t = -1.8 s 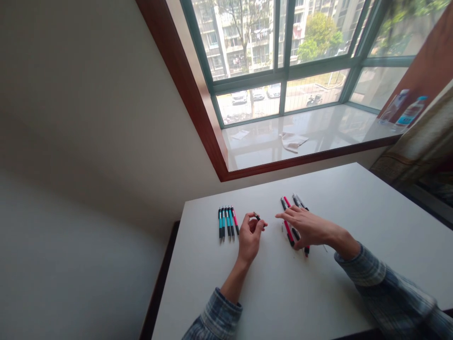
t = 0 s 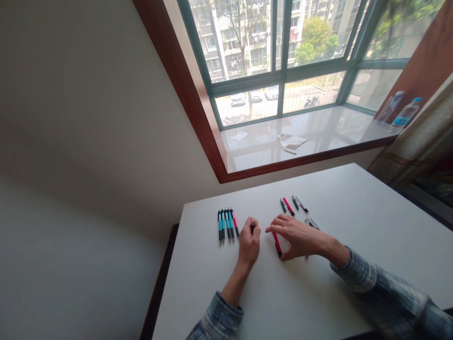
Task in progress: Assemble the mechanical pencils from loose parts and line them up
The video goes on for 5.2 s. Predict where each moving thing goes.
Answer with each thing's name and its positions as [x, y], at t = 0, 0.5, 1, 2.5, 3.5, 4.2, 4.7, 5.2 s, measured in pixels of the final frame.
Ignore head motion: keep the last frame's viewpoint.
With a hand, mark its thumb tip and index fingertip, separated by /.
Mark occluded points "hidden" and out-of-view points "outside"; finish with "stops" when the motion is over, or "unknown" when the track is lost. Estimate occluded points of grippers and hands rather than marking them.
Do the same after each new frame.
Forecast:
red pencil barrel: [277, 243] [267, 225] [265, 223] [270, 226] [272, 228] [261, 224] stops
black pencil grip section: [253, 227] [256, 230] [254, 230] [260, 234] [261, 234] [252, 232] stops
thin refill tube: [286, 248] [286, 248] [286, 248] [286, 248] [286, 248] [286, 248] [269, 250] [268, 245]
left hand: [258, 227]/[258, 230] [271, 227]/[269, 228] [268, 225]/[267, 226] [273, 230]/[272, 230] [276, 232]/[274, 232] [265, 226]/[264, 227] stops
right hand: [283, 260]/[263, 231] [274, 239]/[263, 214] [283, 239]/[282, 240] [279, 215]/[274, 214] [274, 223]/[272, 222] [286, 246]/[282, 240] [283, 241]/[276, 236] [282, 236]/[277, 223]

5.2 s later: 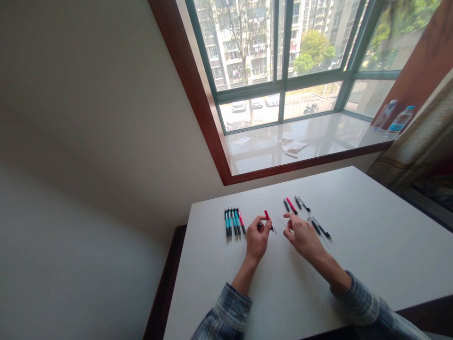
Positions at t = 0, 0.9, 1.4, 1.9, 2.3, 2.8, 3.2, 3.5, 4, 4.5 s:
thin refill tube: [282, 223] [280, 196] [279, 198] [269, 203] [266, 197] [277, 202] [279, 204] [281, 205] [281, 205] [276, 201]
right hand: [288, 228]/[283, 217] [280, 199]/[279, 198] [276, 206]/[272, 205] [278, 225]/[274, 225] [277, 226]/[277, 230] [282, 199]/[279, 199] [284, 199]/[284, 194] [284, 198]/[284, 192] [282, 201]/[282, 196] [281, 200]/[282, 197]

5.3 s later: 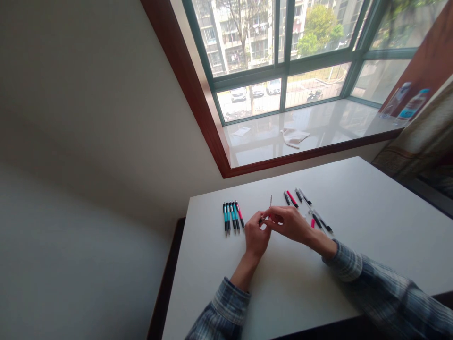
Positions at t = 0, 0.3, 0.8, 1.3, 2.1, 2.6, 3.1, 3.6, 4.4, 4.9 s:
black pencil grip section: [263, 220] [276, 201] [284, 192] [281, 195] [278, 202] [275, 205] stops
right hand: [266, 221]/[265, 220] [282, 202]/[283, 201] [289, 187]/[288, 185] [285, 191]/[283, 188] [280, 197]/[279, 195] [277, 202]/[274, 200] [276, 203]/[274, 203] [275, 204]/[277, 206] [277, 205]/[272, 200] [276, 205]/[274, 200]

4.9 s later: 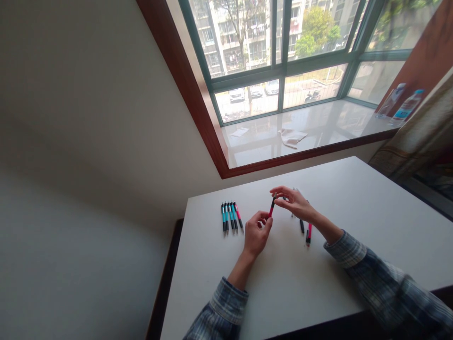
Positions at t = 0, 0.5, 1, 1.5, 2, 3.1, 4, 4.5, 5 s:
red pencil barrel: [271, 212] [271, 212] [272, 213] [273, 211] [273, 213] [248, 209] [237, 216] stops
black pencil grip section: [273, 203] [274, 201] [275, 201] [275, 202] [276, 201] [258, 216] [248, 217] [246, 222] [243, 223]
left hand: [273, 218]/[273, 220] [273, 218]/[273, 219] [273, 217]/[274, 218] [274, 218]/[274, 218] [275, 218]/[276, 218] [233, 208]/[231, 203] [220, 211]/[222, 210] [211, 209]/[214, 206] [220, 215]/[220, 208]
right hand: [274, 202]/[272, 197] [274, 204]/[273, 197] [274, 202]/[276, 201] [274, 203]/[271, 202] [271, 204]/[278, 207] [261, 219]/[260, 219] [252, 213]/[251, 215] [248, 225]/[248, 223] [245, 226]/[240, 223]

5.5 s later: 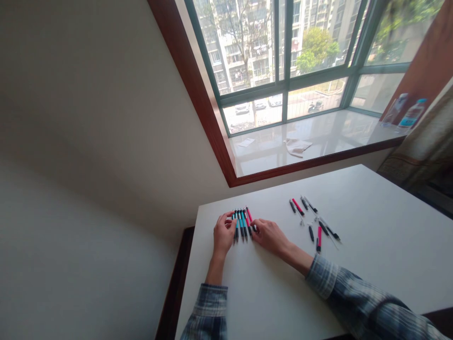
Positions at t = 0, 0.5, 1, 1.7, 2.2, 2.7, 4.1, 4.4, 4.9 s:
red pencil barrel: [251, 218] [261, 215] [255, 216] [251, 219] stops
black pencil grip section: [292, 206] [292, 206] [292, 206] [292, 206] [292, 206] [292, 206] [292, 206] [293, 203] [288, 218]
left hand: [235, 219]/[235, 213] [236, 219]/[237, 215] [237, 218]/[239, 215] [237, 219]/[239, 215] [237, 219]/[239, 215] [238, 219]/[239, 215] [298, 209]/[292, 196] [297, 208]/[293, 198] [288, 221]/[294, 214]
right hand: [255, 231]/[252, 228] [257, 231]/[258, 229] [259, 232]/[257, 233] [255, 235]/[250, 229] [256, 235]/[250, 229] [262, 222]/[257, 219] [299, 188]/[296, 190] [298, 188]/[296, 190] [293, 195]/[291, 195]

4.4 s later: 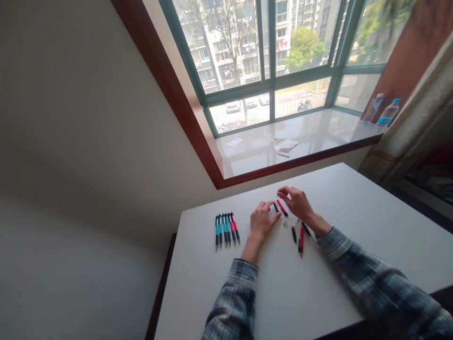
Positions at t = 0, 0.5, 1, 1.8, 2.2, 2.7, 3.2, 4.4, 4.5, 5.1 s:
black pencil grip section: [276, 208] [270, 224] [266, 220] [266, 219] [266, 220] [267, 220] [267, 221] [269, 223] [270, 225] [266, 220]
small silver pencil tip: [278, 195] [272, 201] [272, 213] [272, 216] [271, 217] [272, 216] [271, 217] hidden hidden [263, 215]
left hand: [279, 213]/[275, 202] [269, 228]/[275, 220] [265, 222]/[268, 218] [266, 221]/[269, 217] [270, 220]/[270, 219] [270, 220]/[270, 219] [270, 220]/[270, 219] [274, 223]/[273, 222] [274, 224]/[273, 224] [271, 223]/[265, 210]
right hand: [279, 193]/[278, 195] [273, 201]/[272, 201] [275, 213]/[272, 212] [275, 216]/[272, 215] [274, 216]/[272, 215] [273, 216]/[272, 215] [273, 216]/[274, 218] [272, 216]/[283, 223] [271, 217]/[282, 223] [282, 205]/[281, 201]

